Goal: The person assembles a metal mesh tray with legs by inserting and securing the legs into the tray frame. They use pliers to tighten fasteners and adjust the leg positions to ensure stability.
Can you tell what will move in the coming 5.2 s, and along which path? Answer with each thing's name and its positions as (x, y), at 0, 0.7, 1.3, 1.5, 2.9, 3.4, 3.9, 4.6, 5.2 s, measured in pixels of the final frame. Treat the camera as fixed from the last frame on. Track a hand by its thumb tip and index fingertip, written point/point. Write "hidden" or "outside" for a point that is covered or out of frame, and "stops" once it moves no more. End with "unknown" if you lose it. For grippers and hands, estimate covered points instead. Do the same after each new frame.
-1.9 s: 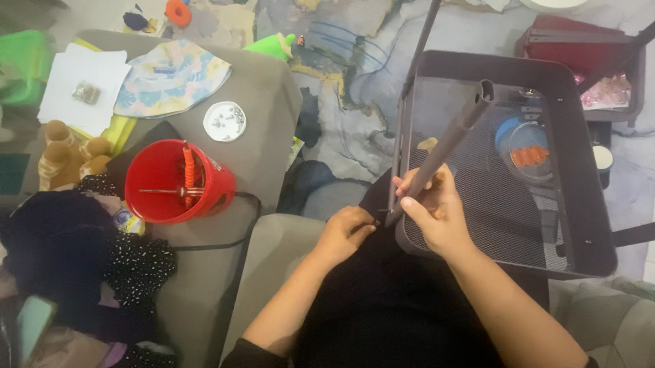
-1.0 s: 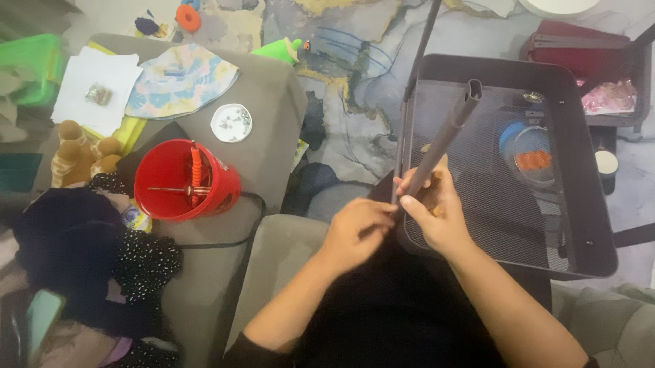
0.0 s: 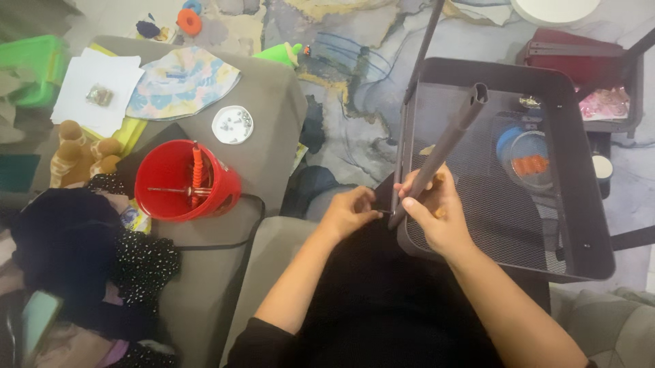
orange-handled pliers: (439, 209) (438, 208) (436, 205) (435, 207) (435, 196) (429, 196) stops
left hand: (375, 217)/(371, 206) (386, 187)/(388, 163) (388, 195)/(390, 188) (388, 204)/(391, 194) (383, 225)/(381, 212) (387, 231)/(382, 236) (384, 239)/(372, 223) (377, 235)/(383, 218) (378, 234)/(383, 218)
right hand: (405, 201)/(417, 176) (405, 200)/(417, 171) (403, 198)/(414, 170) (404, 200)/(414, 172) (414, 191)/(425, 179) (410, 192)/(418, 176) (421, 186)/(421, 166) (422, 182)/(424, 161) (421, 183)/(423, 160)

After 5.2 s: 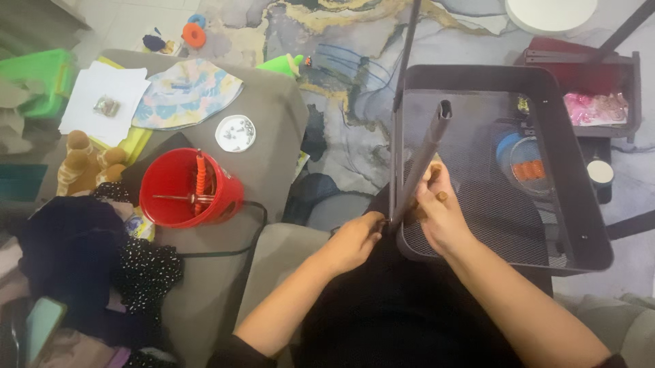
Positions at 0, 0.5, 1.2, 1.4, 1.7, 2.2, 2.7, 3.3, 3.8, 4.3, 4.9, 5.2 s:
small black hex key: (383, 222) (380, 221) (377, 219) (376, 218) (378, 218) (377, 207) (377, 210) (376, 214) hidden hidden hidden hidden
left hand: (378, 235)/(383, 220) (380, 232)/(383, 218) (374, 217)/(376, 238) (375, 216)/(374, 230) (377, 212)/(373, 219) (380, 209)/(383, 198) (383, 221)/(381, 209) (372, 201)/(379, 212) (379, 204)/(372, 228) (379, 216)/(374, 224) (385, 231)/(379, 232) (388, 237)/(379, 232)
right hand: (419, 183)/(421, 162) (422, 181)/(421, 162) (412, 186)/(417, 170) (410, 186)/(420, 176) (413, 181)/(416, 167) (414, 181)/(414, 160) (417, 182)/(417, 156) (415, 181)/(418, 172) (409, 180)/(415, 175) (405, 181)/(411, 176) (409, 179)/(407, 169) (406, 177)/(408, 174)

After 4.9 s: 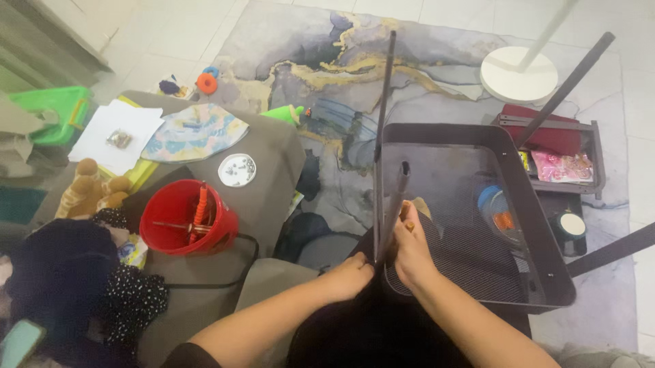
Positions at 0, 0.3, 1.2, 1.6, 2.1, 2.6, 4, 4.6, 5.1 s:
right hand: (393, 216)/(392, 207) (390, 215)/(393, 212) (400, 209)/(401, 197) (394, 207)/(395, 202) (396, 207)/(398, 202) (398, 205)/(402, 204) (402, 206)/(402, 197) (401, 207)/(401, 195) (408, 207)/(403, 198)

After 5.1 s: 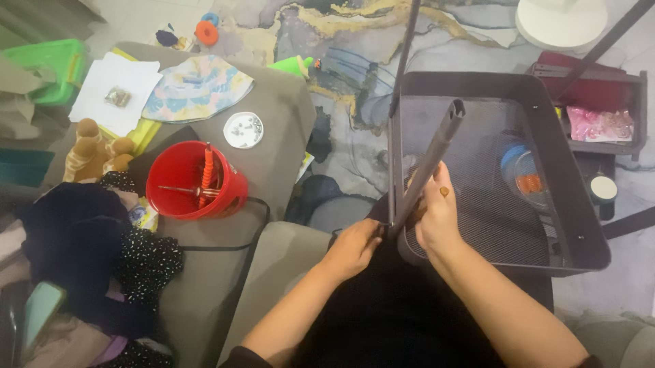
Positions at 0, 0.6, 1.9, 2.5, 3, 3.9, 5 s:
left hand: (378, 240)/(378, 230) (376, 230)/(382, 219) (379, 211)/(373, 218) (383, 214)/(383, 204) (383, 222)/(383, 211) (374, 212)/(378, 204) (424, 276)/(409, 251)
right hand: (426, 175)/(421, 165) (428, 174)/(425, 166) (420, 175)/(417, 167) (416, 177)/(415, 175) (416, 177)/(416, 169) (426, 174)/(438, 174) (443, 168)/(445, 173)

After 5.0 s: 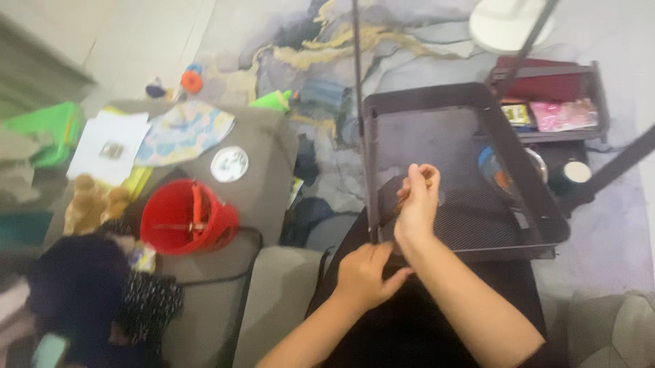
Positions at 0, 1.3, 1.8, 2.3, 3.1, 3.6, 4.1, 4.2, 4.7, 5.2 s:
dark metal mesh tray with legs: (452, 174) (441, 186) (452, 183) (459, 177) (462, 172) (441, 182) (446, 186) (446, 184) (442, 181) (442, 179)
orange-handled pliers: (402, 200) (483, 230) (478, 229) (473, 222) (477, 226) (479, 195) (474, 209) (473, 211) (480, 206) (494, 211)
small black hex key: hidden hidden hidden (515, 207) (520, 234) hidden hidden hidden hidden hidden
left hand: (410, 272)/(393, 250) (507, 196)/(507, 213) (492, 213)/(504, 213) (488, 196)/(499, 221) (484, 194)/(487, 216) (442, 157)/(498, 181) (450, 169)/(481, 191) (451, 173)/(479, 190) (454, 169)/(486, 182) (462, 180)/(497, 189)
right hand: (413, 167)/(417, 172) (506, 219)/(494, 212) (518, 222)/(497, 207) (527, 217)/(528, 216) (528, 235)/(533, 236) (510, 280)/(519, 247) (491, 294)/(517, 261) (491, 293)/(522, 256) (480, 293)/(518, 256) (475, 292)/(516, 256)

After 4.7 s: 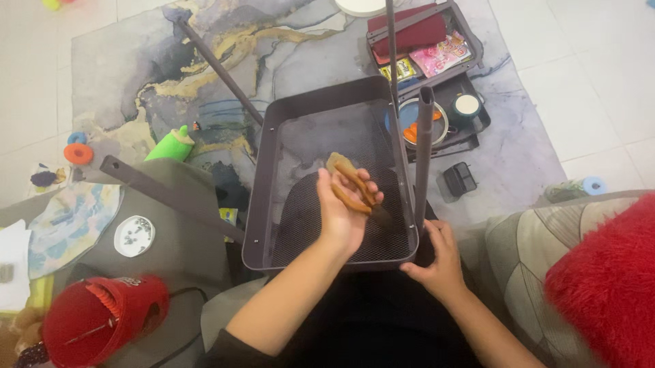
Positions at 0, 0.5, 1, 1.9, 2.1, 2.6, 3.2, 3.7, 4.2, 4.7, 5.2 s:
dark metal mesh tray with legs: (332, 176) (329, 175) (328, 172) (334, 166) (340, 165) (347, 165) (342, 158) (339, 154) (340, 153) (335, 154) (334, 158)
orange-handled pliers: (357, 194) (371, 194) (392, 199) (400, 196) (396, 197) (386, 198) (383, 186) (387, 182) (388, 182) hidden hidden
small black hex key: hidden hidden hidden hidden hidden (421, 240) (425, 220) (421, 210) (422, 209) (422, 206) (423, 211)
left hand: (320, 170)/(354, 170) (331, 177)/(367, 172) (376, 184)/(383, 174) (423, 206)/(415, 184) (422, 217)/(415, 198) (410, 218)/(397, 201) (409, 206)/(393, 192) (414, 194)/(397, 179) (415, 193)/(397, 179) (413, 194)/(399, 177) (421, 193)/(416, 184)
right hand: (401, 266)/(421, 218) (394, 269)/(419, 219) (394, 269)/(420, 221) (392, 269)/(418, 221) (440, 235)/(436, 209) (427, 242)/(430, 235) (439, 223)/(429, 217) (426, 209)/(422, 207) (426, 207)/(424, 210) (426, 205)/(424, 200) (429, 214)/(432, 202)

